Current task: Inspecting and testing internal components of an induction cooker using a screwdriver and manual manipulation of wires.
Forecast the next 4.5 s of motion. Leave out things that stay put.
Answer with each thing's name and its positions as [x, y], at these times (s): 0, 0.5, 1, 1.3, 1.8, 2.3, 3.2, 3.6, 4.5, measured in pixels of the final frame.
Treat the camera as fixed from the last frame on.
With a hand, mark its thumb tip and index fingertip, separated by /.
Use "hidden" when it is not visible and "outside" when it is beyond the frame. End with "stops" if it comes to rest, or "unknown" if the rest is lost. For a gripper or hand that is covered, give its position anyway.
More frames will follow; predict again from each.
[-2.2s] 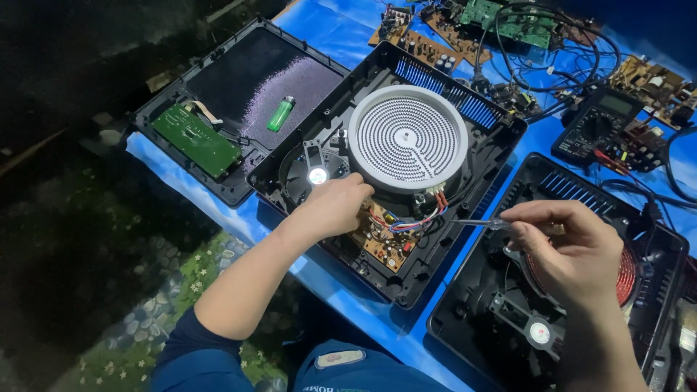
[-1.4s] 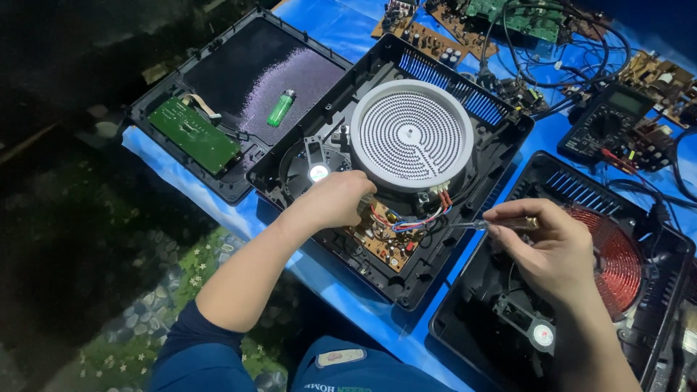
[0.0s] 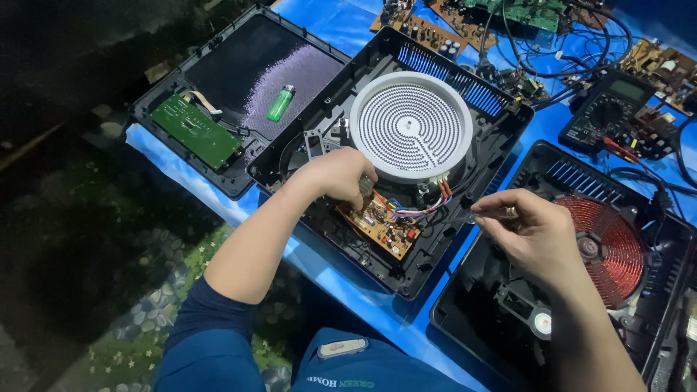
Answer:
clear-handled screwdriver: [477, 216] [478, 216] [470, 218] [468, 218] [468, 217] [466, 219] [469, 212] [469, 214] [456, 223]
right hand: [478, 219]/[479, 207] [477, 223]/[478, 210] [471, 220]/[470, 205] [466, 220]/[464, 205] [467, 219]/[465, 205] [466, 220]/[465, 209] [471, 215]/[472, 204] [471, 216]/[471, 206] [451, 222]/[451, 215]

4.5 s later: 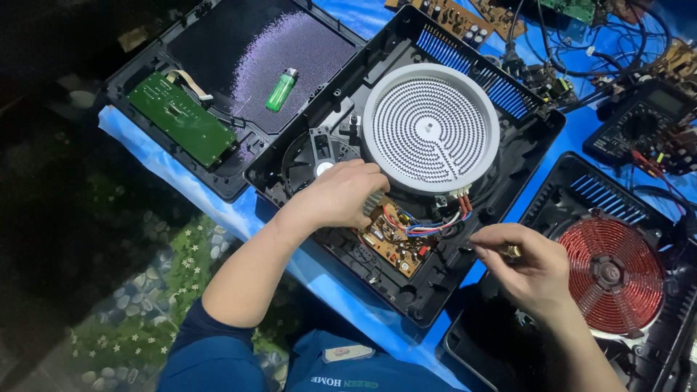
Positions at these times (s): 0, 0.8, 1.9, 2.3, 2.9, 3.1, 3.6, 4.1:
clear-handled screwdriver: [484, 249] [497, 249] outside outside outside outside outside outside
brown circuit board with heatsink: [396, 240] [395, 238] [375, 209] stops
left hand: [366, 225]/[384, 192] [363, 222]/[386, 191] [434, 224]/[431, 236] [429, 234]/[428, 250] [431, 239]/[427, 257] [433, 239]/[429, 254] [434, 232]/[427, 250] [446, 229]/[438, 247]
right hand: [478, 248]/[478, 240] [496, 251]/[495, 240] outside outside outside outside outside outside

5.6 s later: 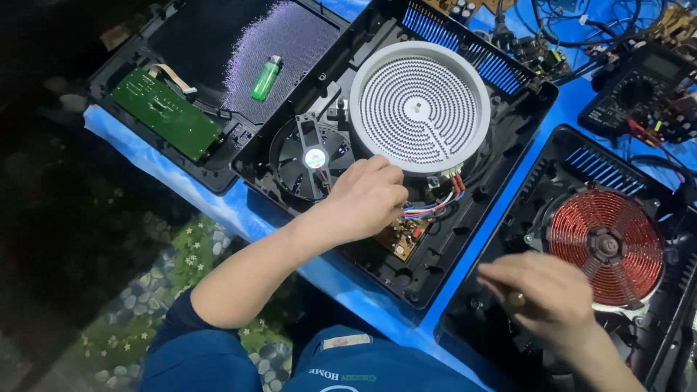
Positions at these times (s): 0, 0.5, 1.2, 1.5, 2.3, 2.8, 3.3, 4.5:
clear-handled screwdriver: [507, 294] [494, 292] [494, 281] [493, 283] [490, 284] [490, 286] [490, 287] [497, 265]
left hand: [400, 207]/[394, 205] [379, 236]/[413, 195] [371, 207]/[395, 212] [366, 207]/[399, 209] [372, 226]/[403, 208] [371, 223]/[401, 208] [368, 226]/[401, 208] [362, 212]/[397, 211]
right hand: [479, 286]/[479, 272] [470, 287]/[472, 278] [468, 275]/[470, 268] [467, 277]/[469, 269] [465, 279]/[468, 271] [464, 281]/[467, 273] [465, 279]/[468, 273] [475, 262]/[477, 253]

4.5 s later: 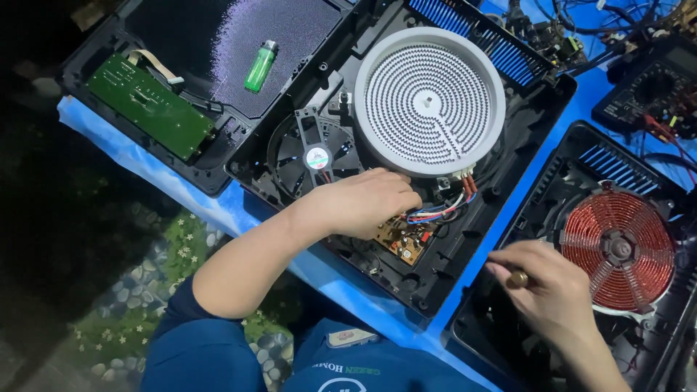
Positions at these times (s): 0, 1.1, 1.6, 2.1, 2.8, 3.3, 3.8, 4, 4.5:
clear-handled screwdriver: [512, 273] [497, 276] [534, 283] [472, 234] [530, 241] [532, 244] [593, 293] [570, 278] [502, 249]
left hand: [368, 214]/[405, 214] [369, 229]/[413, 209] [368, 226]/[411, 209] [364, 231]/[400, 212] [366, 234]/[407, 208] [366, 235]/[406, 207] [369, 232]/[406, 210] [368, 235]/[406, 213] [361, 232]/[405, 208]
right hand: [488, 269]/[490, 260] [477, 269]/[476, 260] [505, 268]/[509, 260] [452, 227]/[457, 228] [447, 227]/[450, 226] [442, 225]/[451, 223] [616, 304]/[596, 281] [591, 291]/[588, 285] [467, 243]/[476, 239]

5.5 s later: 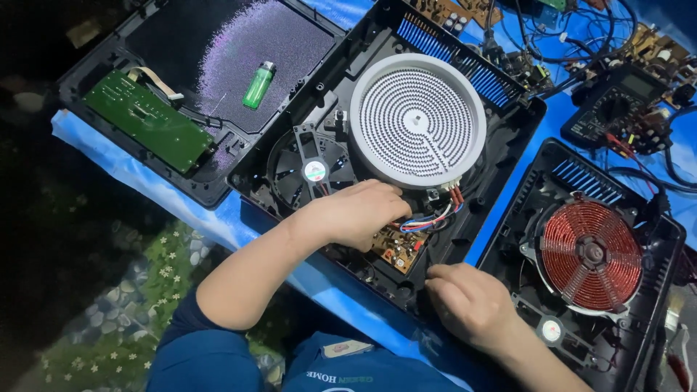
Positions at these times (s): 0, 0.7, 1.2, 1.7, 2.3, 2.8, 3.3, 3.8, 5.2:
clear-handled screwdriver: hidden hidden [463, 292] [485, 272] [496, 274] [545, 266] [463, 249] [533, 233] [483, 319]
right hand: [432, 288]/[433, 283] [428, 287]/[429, 282] [436, 273]/[441, 274] [456, 260]/[461, 262] [468, 260]/[476, 260] [537, 266]/[519, 248] [451, 250]/[451, 241] [452, 243]/[454, 239] [437, 233]/[443, 232]

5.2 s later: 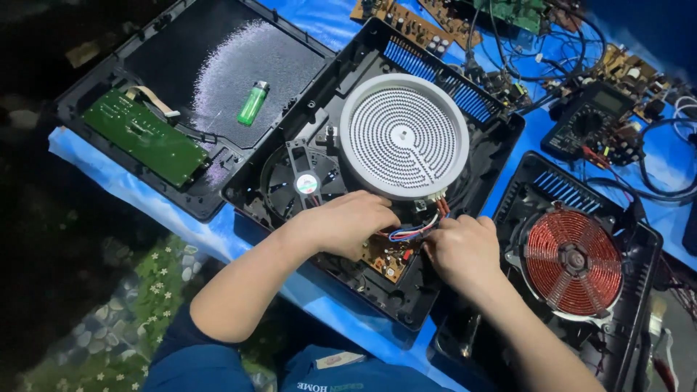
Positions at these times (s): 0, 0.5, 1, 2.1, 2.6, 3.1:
right hand: [426, 244]/[432, 243] [423, 241]/[439, 247] [422, 244]/[428, 245] [425, 237]/[434, 245] [466, 269]/[466, 263] [481, 305]/[482, 294]

